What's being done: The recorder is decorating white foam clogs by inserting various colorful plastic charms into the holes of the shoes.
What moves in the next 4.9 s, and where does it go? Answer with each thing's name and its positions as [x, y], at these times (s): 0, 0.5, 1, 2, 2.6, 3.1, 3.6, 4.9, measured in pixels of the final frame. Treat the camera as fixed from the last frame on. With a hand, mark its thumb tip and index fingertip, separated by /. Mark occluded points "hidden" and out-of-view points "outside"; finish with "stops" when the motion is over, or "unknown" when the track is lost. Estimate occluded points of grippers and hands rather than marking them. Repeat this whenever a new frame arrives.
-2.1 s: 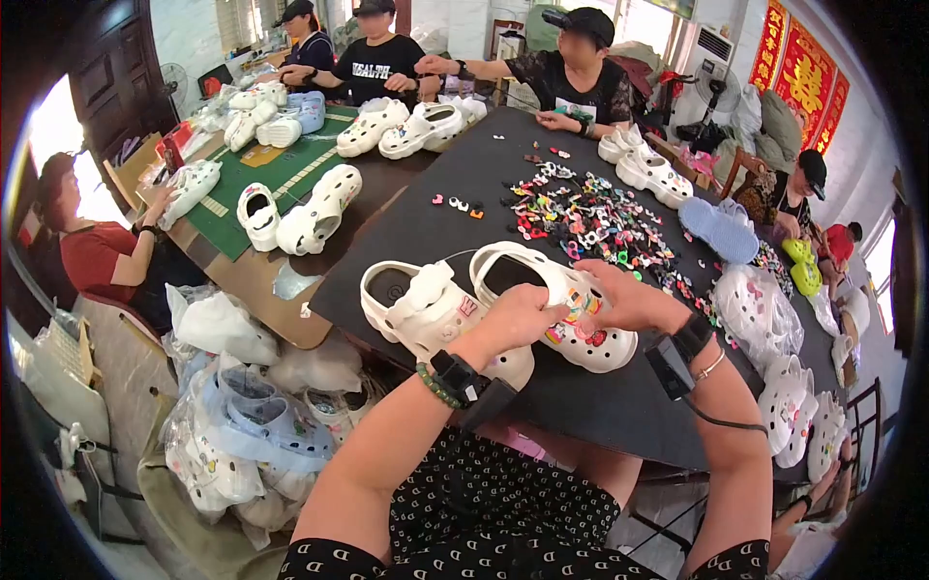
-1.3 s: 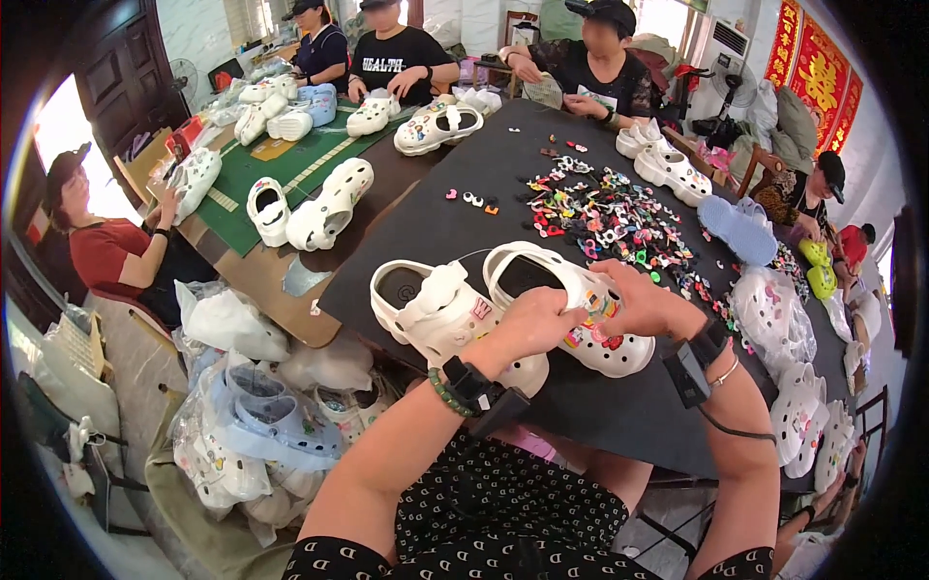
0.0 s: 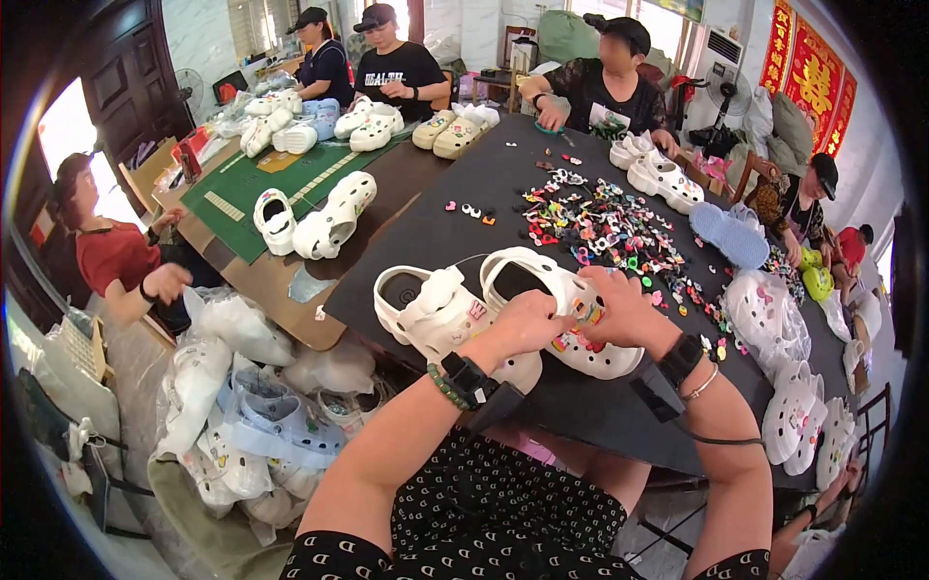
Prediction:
white clog with pink and red charms: [565, 309] [565, 310] [561, 312] [557, 308] [528, 290] [520, 293] [533, 293] [313, 155]
white clog with rainbow charm: [449, 322] [449, 322] [449, 322] [449, 322] [468, 344] [468, 348] [472, 347] [303, 207]
left hand: [573, 323]/[549, 328] [574, 316]/[559, 320] [572, 320]/[543, 325] [572, 315]/[539, 325] [499, 293]/[485, 273] [481, 297]/[469, 248] [480, 298]/[478, 277] [288, 170]/[260, 143]
right hand: [585, 342]/[585, 279] [593, 337]/[582, 275] [588, 336]/[583, 276] [581, 335]/[584, 269] [630, 387]/[640, 358] [622, 399]/[624, 380] [629, 399]/[628, 380] [633, 400]/[631, 384]

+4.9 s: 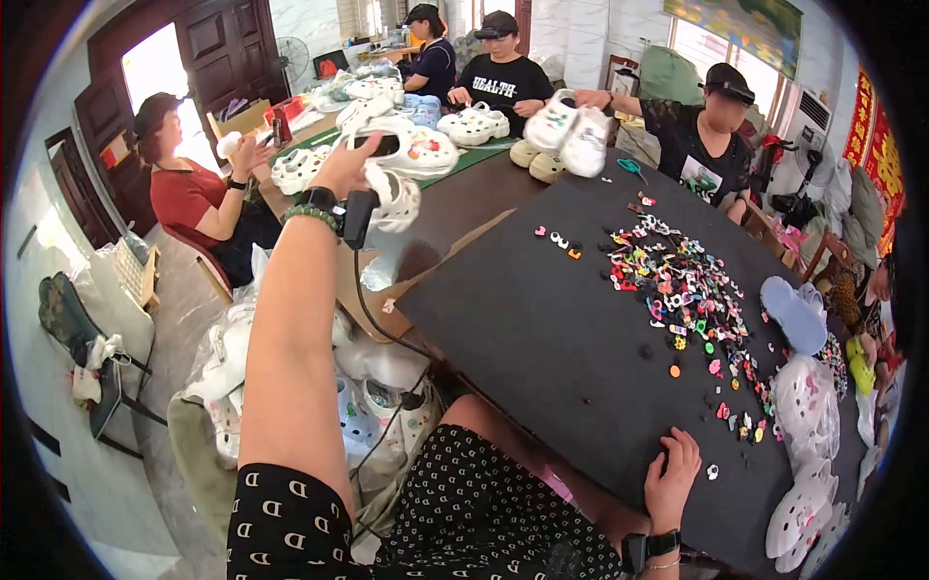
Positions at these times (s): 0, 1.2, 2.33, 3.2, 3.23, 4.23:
white clog with pink and red charms: [406, 148] [355, 174] stops
white clog with rainbow charm: [389, 197] [319, 220] stops
white clog with teal charm: hidden [246, 333] [688, 302] [657, 380] [657, 380] [686, 408]
white clog with number charm: hidden hidden [420, 426] [486, 440] [486, 440] [497, 444]
clear plastic bag: hidden [234, 342] [442, 243] [651, 374] [652, 373] [685, 397]
left hand: [382, 158]/[356, 125] [263, 354]/[235, 321] unknown
right hand: [665, 460]/[668, 443] [667, 450]/[669, 433] [654, 455]/[661, 440] [668, 403]/[683, 359] [672, 400]/[684, 362] [775, 387]/[775, 386]

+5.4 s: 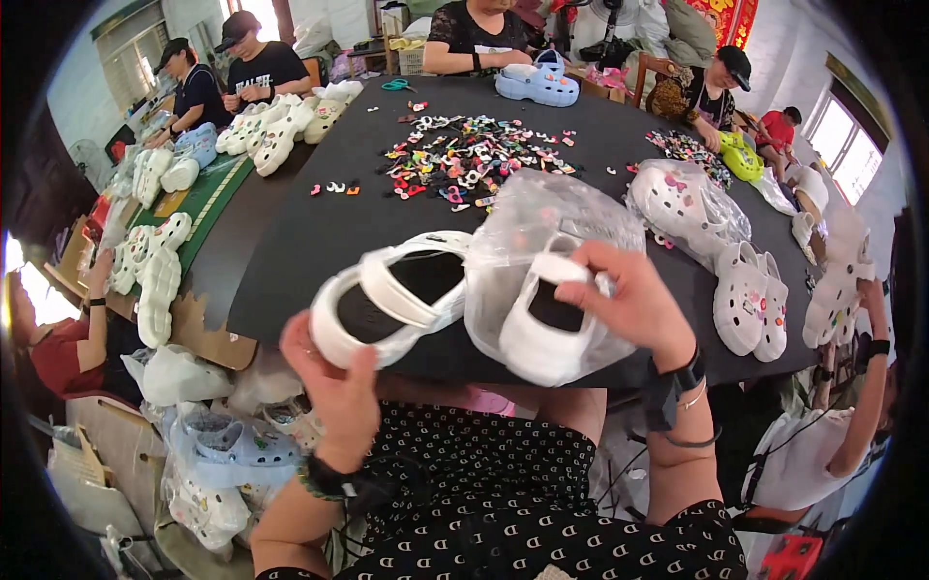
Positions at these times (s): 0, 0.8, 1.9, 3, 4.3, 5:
white clog with teal charm: [556, 307] [530, 334] [465, 256] stops
white clog with number charm: [395, 297] [446, 384] [387, 296] [379, 259] stops
clear plastic bag: [552, 254] [552, 254] [171, 205] [384, 372] [364, 387] [354, 290]
left hand: [364, 350]/[310, 311] [397, 320]/[381, 303] [117, 252]/[113, 241] [378, 476]/[352, 401] [372, 418]/[353, 363] [324, 374]/[386, 301]
right hand: [557, 298]/[562, 274] [496, 436]/[500, 418] [460, 337]/[460, 321] [405, 373]/[407, 319] [419, 398]/[407, 371] [387, 366]/[381, 265]

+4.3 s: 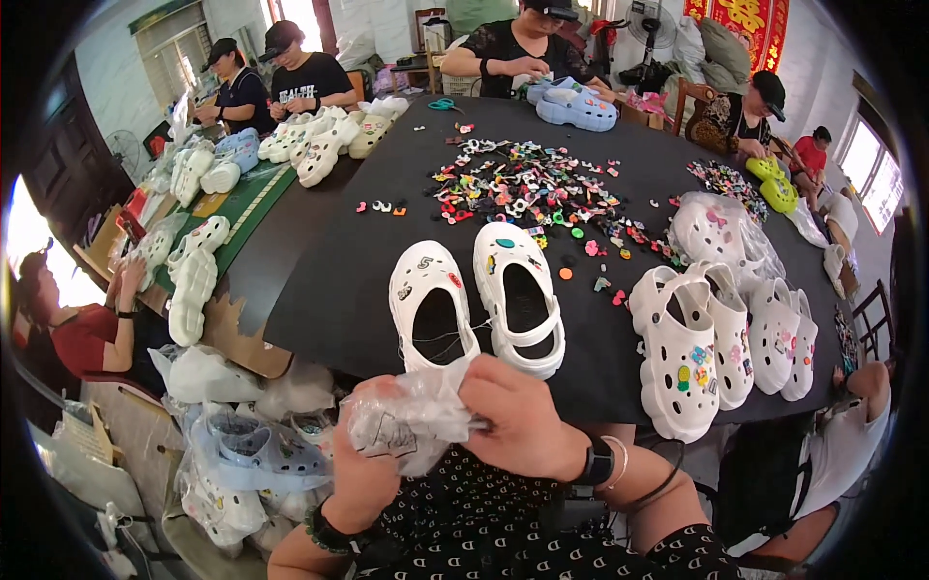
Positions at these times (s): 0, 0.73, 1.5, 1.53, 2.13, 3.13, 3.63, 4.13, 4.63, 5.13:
white clog with teal charm: [518, 297] [518, 297] [518, 297] [518, 297] [518, 297] [518, 297] [518, 297] [435, 310] [419, 326] [424, 331]
white clog with number charm: [433, 307] [433, 307] [424, 321] [424, 321] [423, 314] [424, 308] [436, 317] [420, 246] [407, 251] [407, 251]
clear plastic bag: [409, 416] [417, 323] [439, 338] [437, 335] [433, 331] hidden hidden hidden hidden hidden
left hand: [410, 443]/[395, 388] [374, 406]/[436, 333] [446, 386]/[432, 375] [446, 386]/[433, 375] [437, 381]/[432, 373] [437, 393]/[430, 388] [465, 338]/[439, 295] [364, 293]/[388, 261] [413, 308]/[395, 304] [439, 300]/[428, 316]
right hand: [461, 428]/[453, 403] [433, 396]/[435, 298] [478, 333]/[470, 326] [472, 329]/[466, 324] [463, 339]/[449, 311] [423, 303]/[402, 269] [552, 280]/[578, 277] [387, 392]/[405, 343] [521, 294]/[525, 285] [531, 239]/[553, 235]

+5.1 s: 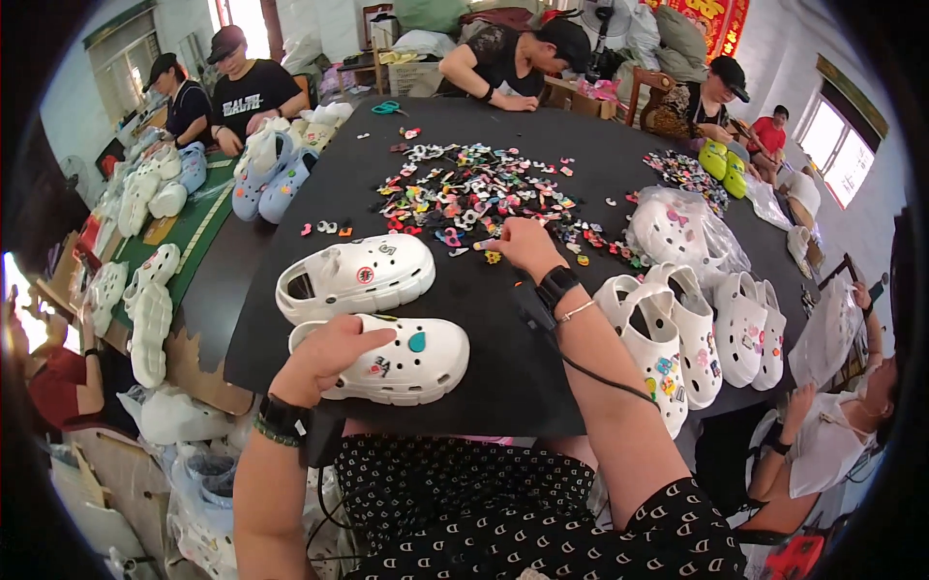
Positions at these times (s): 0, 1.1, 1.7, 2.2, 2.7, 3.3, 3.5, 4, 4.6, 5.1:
white clog with teal charm: [383, 361] [384, 365] [373, 363] [372, 369] [368, 369] [351, 353] [360, 353] stops
round green charm: hidden [507, 230] [400, 359] hidden hidden [360, 341] stops
small pink charm: hidden hidden hidden hidden hidden hidden hidden hidden [470, 243] [407, 265]
left hand: [395, 329]/[385, 343] [393, 353]/[392, 346] [390, 347]/[394, 346] [376, 349]/[382, 344] [378, 356]/[385, 357] [343, 328]/[320, 326] [341, 282]/[313, 265] [349, 259]/[329, 281] [361, 272]/[334, 294] [360, 278]/[337, 294]
right hand: [486, 247]/[509, 241] [510, 233]/[511, 223] [406, 361]/[404, 351] [402, 343]/[389, 299] [387, 348]/[376, 306] [447, 356]/[444, 332] [476, 285]/[477, 273] [452, 252]/[456, 234] [466, 236]/[473, 232] [409, 267]/[403, 259]

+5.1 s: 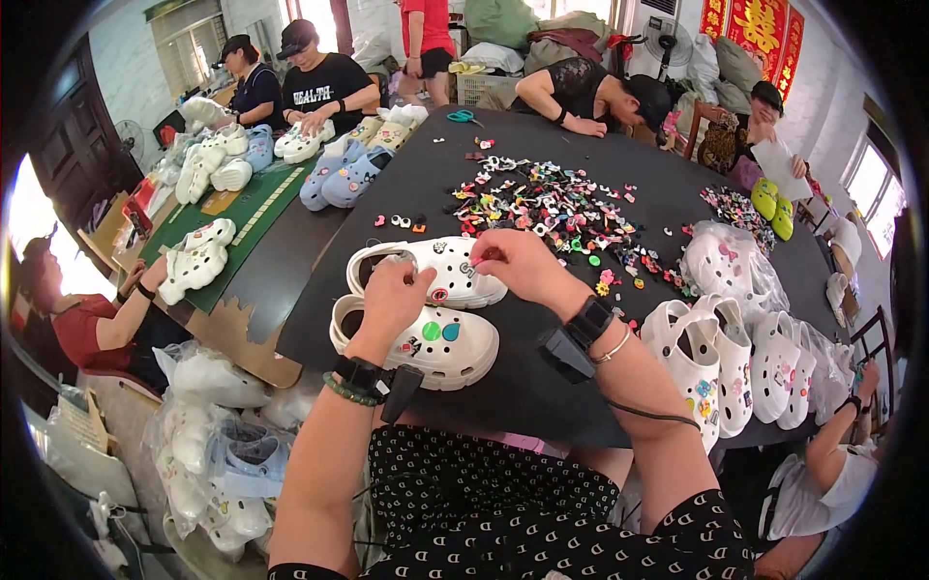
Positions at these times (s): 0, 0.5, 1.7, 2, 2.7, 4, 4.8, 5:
white clog with teal charm: [421, 345] [421, 345] [421, 345] [421, 345] [421, 345] [421, 337] [240, 230] [228, 247]
white clog with number charm: [430, 273] [427, 273] [424, 274] [429, 276] [427, 276] [426, 269] [203, 210] [183, 246]
round green charm: [431, 331] [431, 331] [431, 331] [431, 331] [431, 331] [429, 323] [233, 196] hidden
small pink charm: [480, 267] [463, 265] [452, 276] [458, 272] [454, 266] hidden hidden hidden
left hand: [432, 273]/[406, 286] [433, 273]/[411, 287] [436, 280]/[418, 291] [438, 278]/[418, 292] [436, 274]/[414, 288] [379, 308]/[390, 269] [229, 230]/[222, 227] [216, 281]/[206, 279]
right hand: [482, 269]/[477, 260] [462, 266]/[460, 259] [451, 281]/[451, 230] [454, 278]/[459, 234] [456, 269]/[464, 252] [540, 362]/[540, 349] [553, 366]/[554, 353] [550, 366]/[551, 353]

